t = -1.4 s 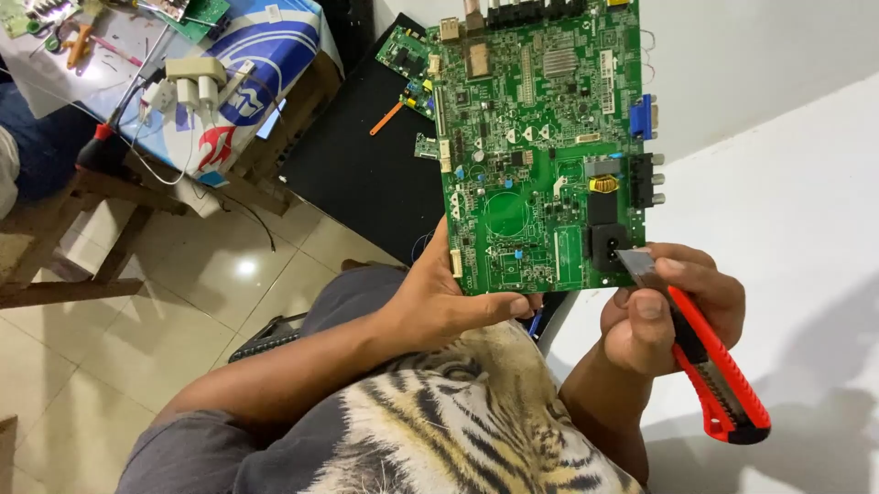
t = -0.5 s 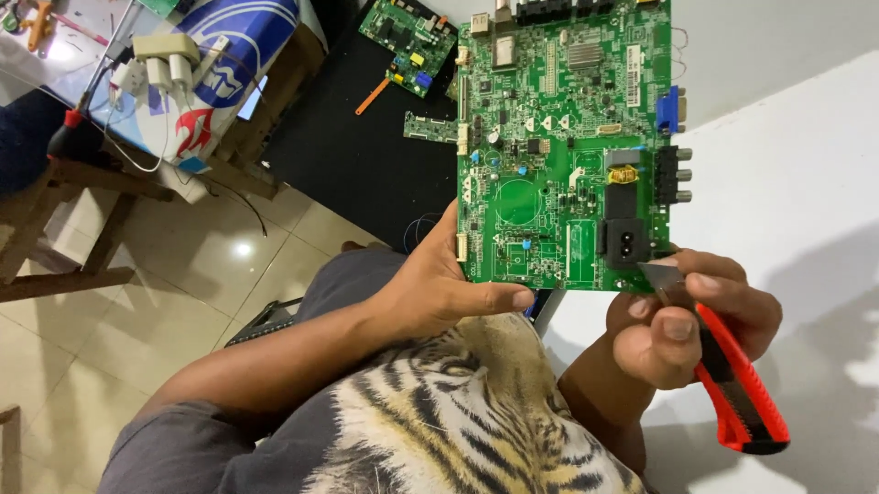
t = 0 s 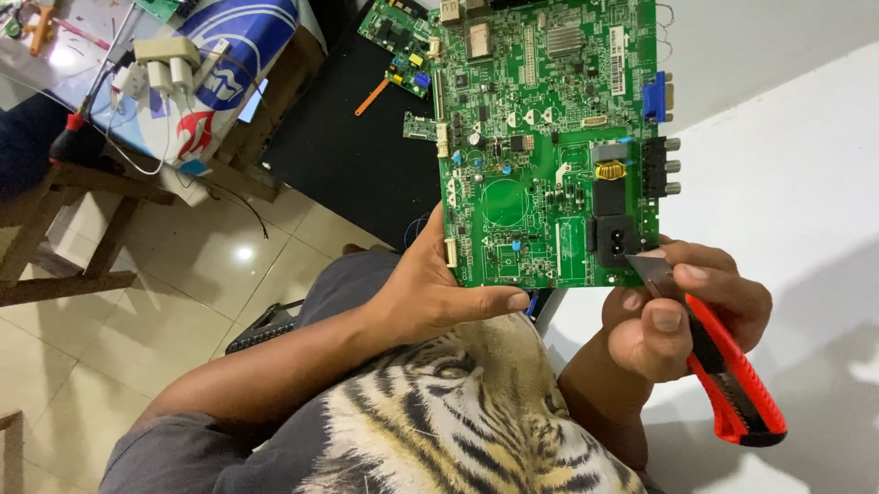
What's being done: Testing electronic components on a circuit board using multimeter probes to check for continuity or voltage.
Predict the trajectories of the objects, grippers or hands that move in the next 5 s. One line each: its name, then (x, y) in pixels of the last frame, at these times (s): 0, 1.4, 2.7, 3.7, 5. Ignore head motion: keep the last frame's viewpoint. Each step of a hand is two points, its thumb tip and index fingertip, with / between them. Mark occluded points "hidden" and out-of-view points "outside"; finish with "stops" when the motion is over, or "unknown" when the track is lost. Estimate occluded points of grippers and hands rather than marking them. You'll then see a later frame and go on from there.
large green circuit board: (549, 140) (561, 138) (534, 133) (541, 141) (575, 158)
red utility knife: (718, 360) (733, 361) (725, 346) (719, 351) (641, 360)
left hand: (515, 297)/(474, 187) (534, 297)/(509, 192) (530, 283)/(514, 198) (527, 285)/(516, 206) (530, 297)/(540, 214)
right hand: (661, 296)/(688, 282) (674, 292)/(701, 273) (655, 276)/(680, 255) (644, 281)/(674, 261) (540, 297)/(553, 286)

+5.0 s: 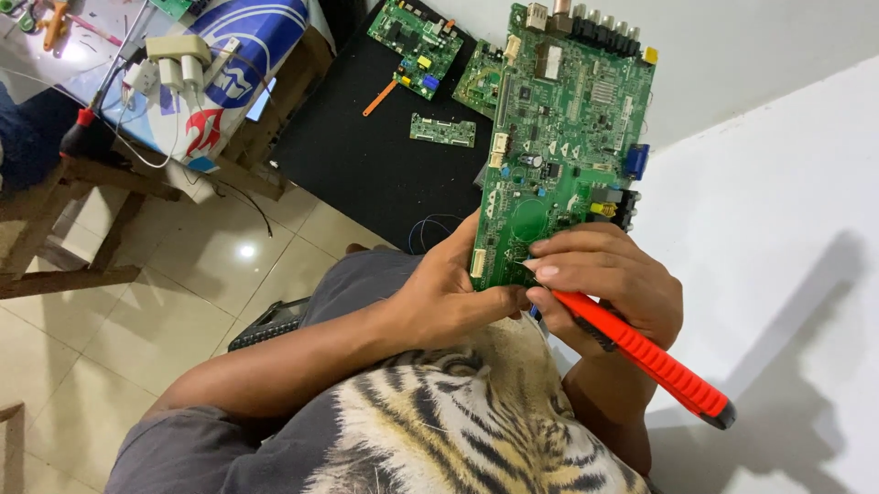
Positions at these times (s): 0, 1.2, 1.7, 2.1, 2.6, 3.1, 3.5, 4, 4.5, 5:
large green circuit board: (566, 151) (564, 142) (564, 143) (564, 155) (554, 152) (532, 165) (589, 207) (408, 101) (267, 127) (225, 103)
red utility knife: (635, 349) (637, 337) (589, 310) (593, 309) (597, 291) (638, 328) (693, 332) (767, 337) (694, 219) (525, 185)
left hand: (524, 290)/(533, 208) (521, 294)/(523, 228) (534, 282)/(544, 223) (534, 278)/(538, 219) (527, 271)/(535, 208) (511, 267)/(514, 211) (483, 244)/(488, 184) (436, 220)/(413, 189) (319, 255)/(320, 296) (253, 255)/(244, 292)
right hand: (534, 289)/(547, 278) (537, 284)/(540, 272) (536, 280)/(535, 265) (539, 282)/(544, 266) (540, 266)/(540, 247) (541, 281)/(546, 260) (519, 240)/(525, 271) (633, 257)/(639, 253) (601, 224)/(579, 207) (490, 203)/(503, 222)

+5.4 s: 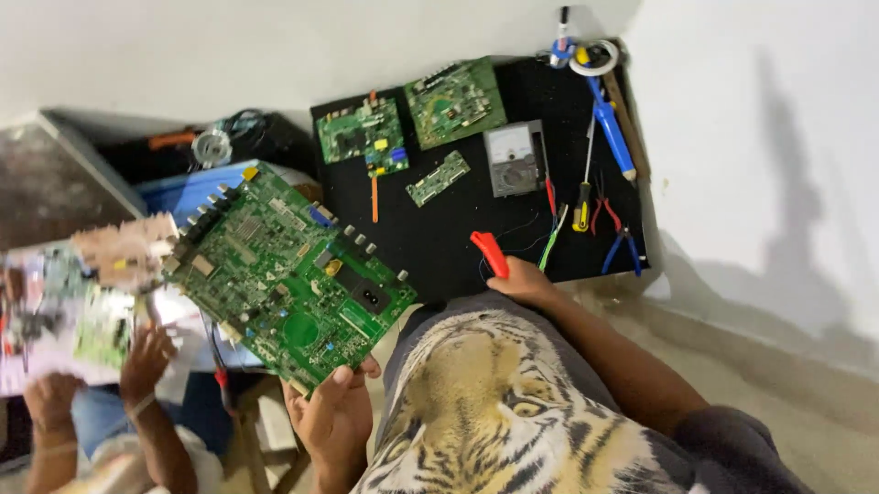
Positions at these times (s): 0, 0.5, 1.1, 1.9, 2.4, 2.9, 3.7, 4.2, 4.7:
large green circuit board: (288, 279) (231, 225) (270, 242) (323, 265) (267, 196) (348, 147) (156, 230) (261, 190) (331, 150)
red utility knife: (492, 255) (447, 228) (453, 234) stops
red multimeter probe: (551, 196) (551, 196) (551, 196) hidden hidden hidden (311, 288) (359, 278) (435, 243)
black multimeter probe: (541, 158) (541, 158) (541, 158) hidden hidden hidden (856, 272) (767, 277) (610, 302)
left hand: (342, 373)/(297, 380) (257, 328)/(218, 345) (309, 340)/(281, 341) (373, 338)/(343, 278) (314, 245)/(297, 216) (381, 199)/(354, 217) (204, 302)/(219, 308) (294, 291)/(298, 306) (370, 248)/(367, 250)
right hand: (493, 282)/(501, 281) (445, 251)/(462, 246) (516, 217)/(521, 216) unknown

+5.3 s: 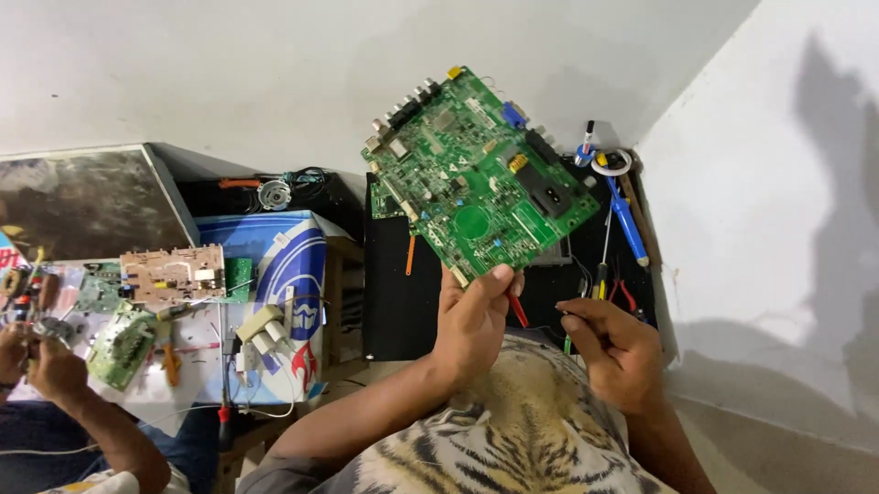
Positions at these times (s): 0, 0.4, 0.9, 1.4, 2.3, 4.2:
large green circuit board: (478, 181) (493, 170) (441, 167) (465, 207) (609, 261) (627, 361)
red multimeter probe: (515, 301) (518, 300) (493, 309) (550, 313) (675, 281) (658, 411)
black multimeter probe: (580, 317) (548, 278) (513, 305) (549, 268) hidden hidden
left hand: (500, 272)/(446, 249) (518, 269)/(484, 248) (473, 255)/(429, 240) (459, 282)/(433, 236) (491, 383)/(486, 381) (444, 383)/(424, 366)
right hand: (567, 322)/(559, 309) (519, 319)/(550, 271) (493, 326)/(493, 285) (551, 283)/(554, 268) (658, 293)/(652, 283) (631, 414)/(641, 387)

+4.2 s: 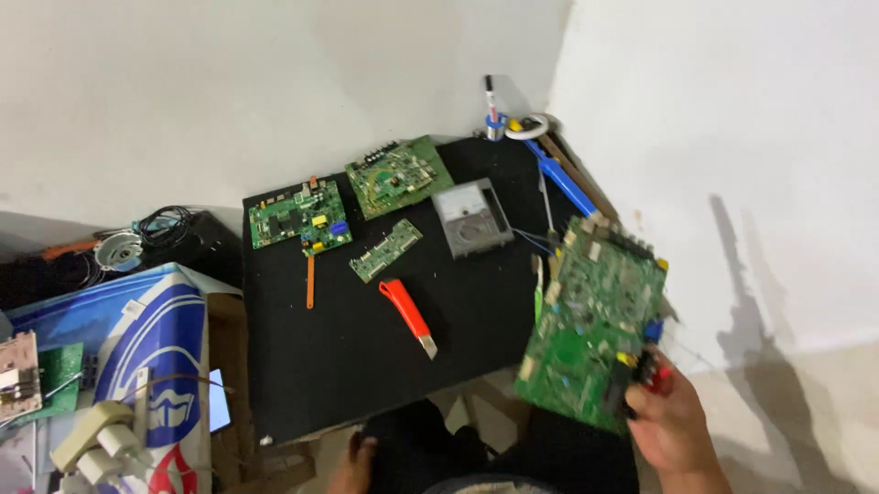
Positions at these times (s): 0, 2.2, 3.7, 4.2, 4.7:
large green circuit board: (597, 322) (581, 344) (436, 277) (463, 233) (392, 171)
red multimeter probe: (661, 376) (652, 393) (644, 457) hidden hidden
left hand: (386, 446)/(358, 432) (510, 418)/(527, 420) (412, 287)/(399, 281) (438, 234)/(427, 229) (372, 195)/(394, 186)
right hand: (628, 391)/(628, 352) (634, 398)/(640, 371) (615, 438)/(610, 414) unknown

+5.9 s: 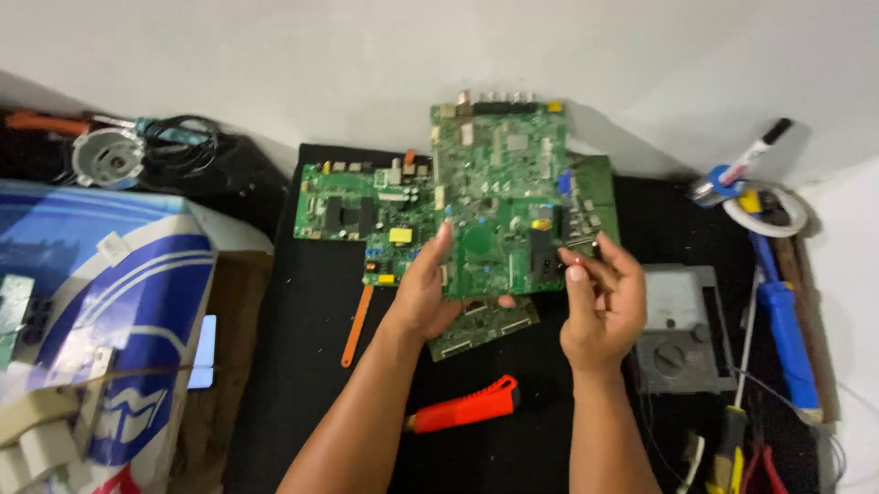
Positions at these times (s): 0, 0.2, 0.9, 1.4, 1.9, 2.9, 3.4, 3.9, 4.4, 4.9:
large green circuit board: (500, 199) (502, 191) (504, 192) (528, 185) (531, 184) (540, 196) (549, 197) (558, 191) (555, 193) (550, 193)
red multimeter probe: (574, 258) (570, 260) (596, 277) (598, 274) (598, 270) (607, 271) (616, 272) (614, 267) stops
black multimeter probe: hidden hidden hidden hidden (613, 251) (628, 262) (638, 253) stops
left hand: (438, 224)/(490, 226) (431, 218)/(489, 223) (466, 238)/(478, 206) (497, 258)/(492, 225) (487, 242)/(488, 216) (461, 242)/(467, 221) (473, 252)/(467, 213) (484, 249)/(479, 213) (484, 252)/(479, 216) (485, 251)/(485, 219)
right hand: (571, 264)/(598, 237) (571, 264)/(596, 238) (564, 260)/(610, 234) (579, 254)/(611, 232) (573, 251)/(610, 228) (579, 257)/(633, 232) stops

